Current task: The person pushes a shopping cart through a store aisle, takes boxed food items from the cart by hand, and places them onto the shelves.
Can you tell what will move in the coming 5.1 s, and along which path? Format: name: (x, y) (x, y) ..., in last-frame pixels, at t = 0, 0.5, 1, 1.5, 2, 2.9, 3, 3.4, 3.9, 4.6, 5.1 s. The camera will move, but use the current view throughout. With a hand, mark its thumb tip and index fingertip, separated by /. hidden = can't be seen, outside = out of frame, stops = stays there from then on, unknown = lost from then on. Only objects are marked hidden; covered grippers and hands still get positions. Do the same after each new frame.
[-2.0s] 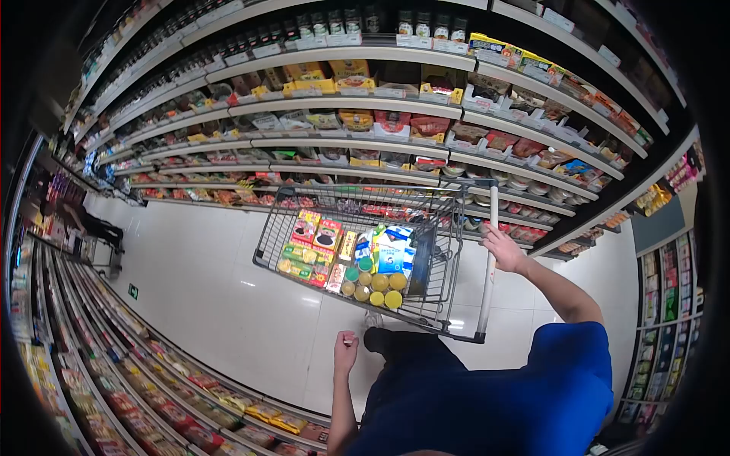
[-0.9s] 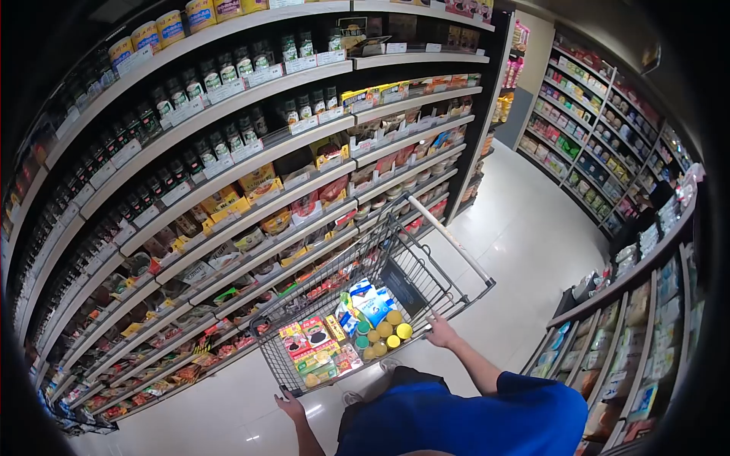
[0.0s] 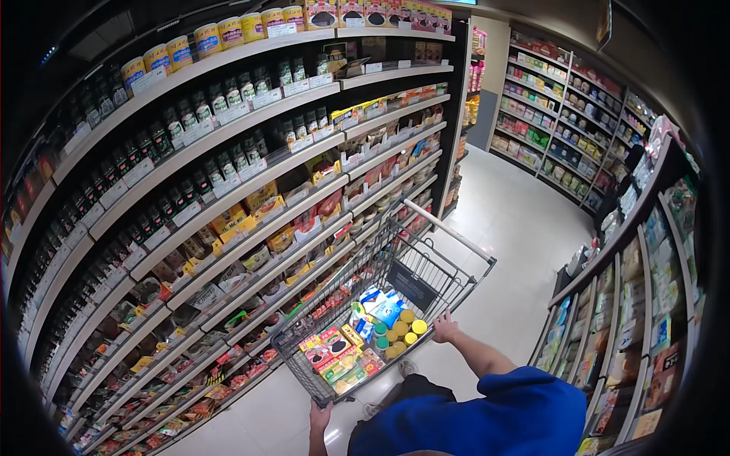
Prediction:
metal wire shopping cart: (371, 316) (378, 311) (395, 298) (419, 283) (435, 268) (450, 234) (452, 229) (458, 221) (466, 209) (478, 184) (471, 181)
left hand: (331, 402)/(317, 393) (337, 397)/(326, 389) (352, 389)/(322, 373) (371, 380)/(338, 362) (393, 364)/(355, 348) (420, 329)/(389, 316) (420, 325)/(393, 311) (424, 304)/(404, 295) (441, 280)/(424, 280) (457, 266)/(446, 270) (440, 238)/(430, 246)
right hand: (433, 338)/(434, 323) (426, 344)/(430, 328) (432, 330)/(439, 316) (447, 317)/(449, 304) (461, 300)/(462, 288) (485, 269)/(481, 259) (486, 266)/(482, 255) (490, 246)/(488, 239) (497, 231)/(492, 225) (500, 224)/(498, 219) (501, 223)/(497, 219)

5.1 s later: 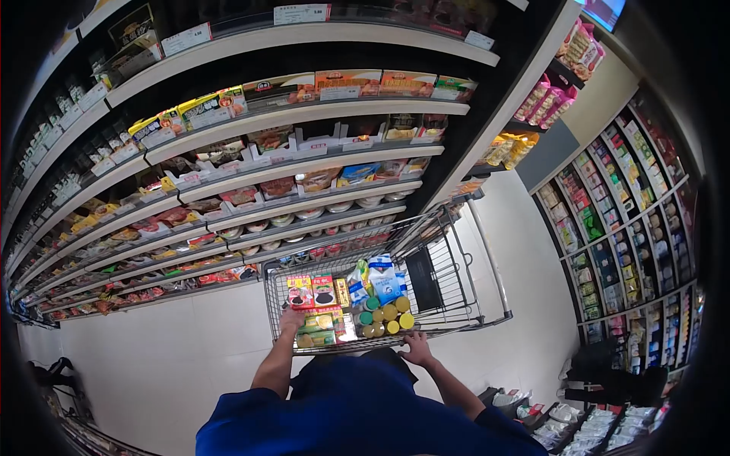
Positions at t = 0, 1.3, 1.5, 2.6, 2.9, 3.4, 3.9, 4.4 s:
metal wire shopping cart: (376, 285) (385, 274) (391, 272) (388, 294) (406, 296) (416, 293) (423, 303) (395, 319)
red and yellow black bean box: (300, 292) (307, 292) (308, 288) (363, 302) (396, 320) (459, 333) (470, 349) (460, 379)
left hand: (305, 312)/(291, 310) (308, 299)/(297, 302) (312, 298)/(297, 298) (355, 319)/(354, 303) (390, 332)/(387, 318) (450, 341)/(439, 327) (459, 360)/(452, 341) (447, 389)/(443, 370)
right hand: (397, 354)/(402, 342) (409, 358)/(412, 342) (408, 357)/(411, 341) (459, 320)/(469, 303) (517, 289)/(533, 274) (506, 289)/(509, 282) (506, 291)/(514, 277) (497, 299)/(504, 286)

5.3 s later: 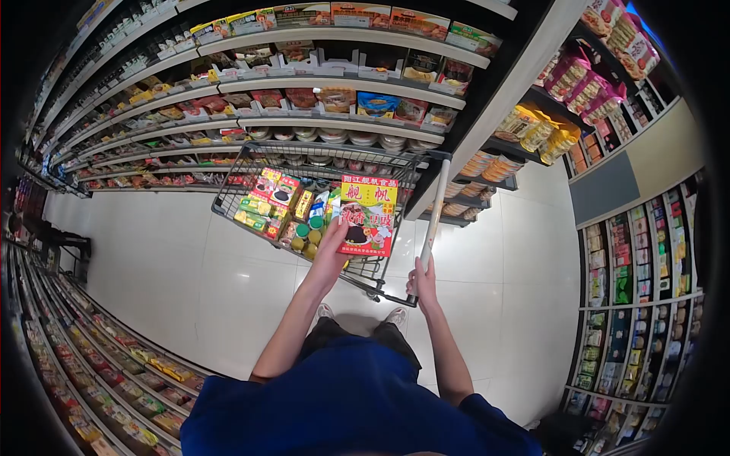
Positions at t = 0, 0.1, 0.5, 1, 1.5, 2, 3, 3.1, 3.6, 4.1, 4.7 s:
metal wire shopping cart: (325, 211) (329, 213) (332, 206) (329, 205) (324, 206) (325, 210) (320, 217) (320, 217) (320, 217) (326, 213) (313, 219)
red and yellow black bean box: (367, 217) (390, 221) (457, 231) (445, 248) (431, 266) (425, 259) (413, 241) (432, 234) (487, 206) (490, 197) (406, 175)
left hand: (342, 223)/(350, 213) (369, 229)/(374, 220) (442, 240)/(443, 229) unknown
right hand: (416, 261)/(424, 253) (412, 260)/(415, 255) (394, 270)/(394, 255) (392, 276)/(391, 256) (390, 288)/(392, 266) (391, 280)/(390, 268) (424, 253)/(412, 259) (452, 227)/(432, 235) (497, 207)/(485, 204) (499, 193)/(491, 194) (415, 183)/(416, 177)

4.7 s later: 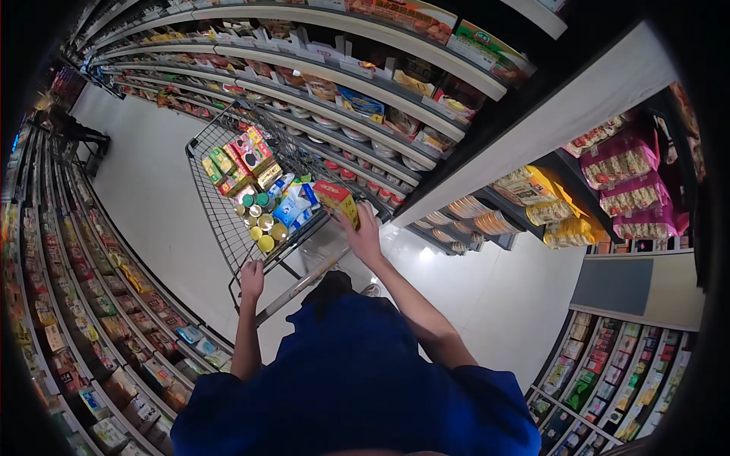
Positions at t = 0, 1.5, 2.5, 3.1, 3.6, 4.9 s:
metal wire shopping cart: (274, 199) (247, 194) (250, 176) (251, 180) (240, 131) (240, 131)
red and yellow black bean box: (338, 203) (304, 175) (386, 129) (425, 130) (414, 104) outside
left hand: (261, 261)/(261, 266) (248, 240)/(252, 247) (258, 216)/(257, 222) (261, 213)/(255, 222) (357, 89)/(365, 84) outside
right hand: (343, 216)/(351, 208) (307, 181)/(317, 177) (396, 134)/(401, 132) (444, 130)/(463, 113) (432, 105)/(451, 87) outside

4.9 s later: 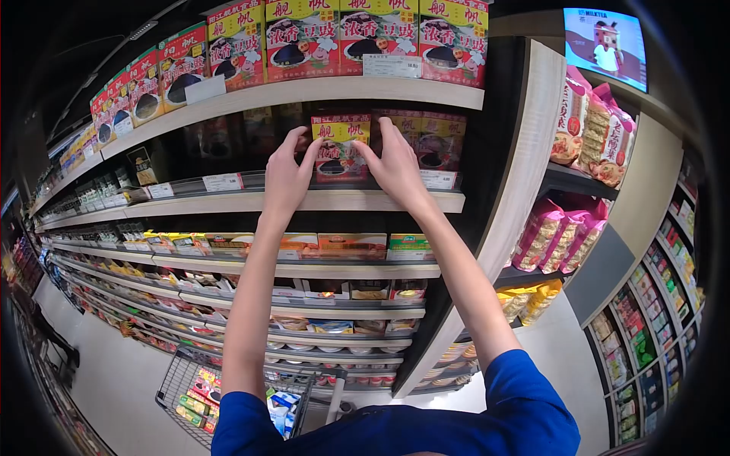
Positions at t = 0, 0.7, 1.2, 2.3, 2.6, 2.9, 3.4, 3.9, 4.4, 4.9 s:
metal wire shopping cart: (251, 399) (251, 399) (251, 399) (238, 407) (234, 408) (239, 411) (251, 425) (264, 446) (269, 449) (281, 437)
left hand: (318, 143)/(307, 130) (336, 154)/(315, 151) (334, 155)/(310, 152) (315, 429)/(312, 423) (295, 447)/(296, 442) (281, 452)/(274, 446) outside outside outside outside
right hand: (360, 144)/(379, 121) (361, 153)/(382, 143) (365, 149)/(382, 139) (311, 427)/(309, 425) (313, 449)/(314, 447) (307, 455)/(308, 452) outside outside outside outside

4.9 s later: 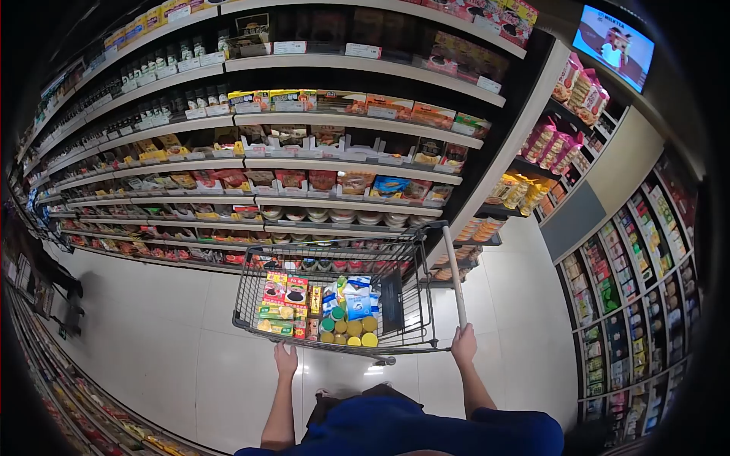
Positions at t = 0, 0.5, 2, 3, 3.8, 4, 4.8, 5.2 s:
metal wire shopping cart: (344, 296) (364, 294) (368, 300) stops
red and yellow black bean box: (275, 287) (275, 287) (275, 287) (275, 287) (297, 287) (299, 281) (358, 238) (376, 176)
left hand: (293, 348)/(282, 341) (299, 342)/(293, 341) (302, 319)/(300, 332) (321, 297)/(314, 293) (302, 292)/(288, 294) (299, 287)/(286, 289) (348, 242)/(343, 242) (355, 180)/(357, 180)
right hand: (459, 330)/(465, 331) (474, 322)/(479, 325) (487, 313)/(494, 316) (383, 277)/(384, 272) (343, 305)/(342, 305) (348, 301)/(346, 301) (368, 255)/(363, 256) (390, 200)/(386, 195)

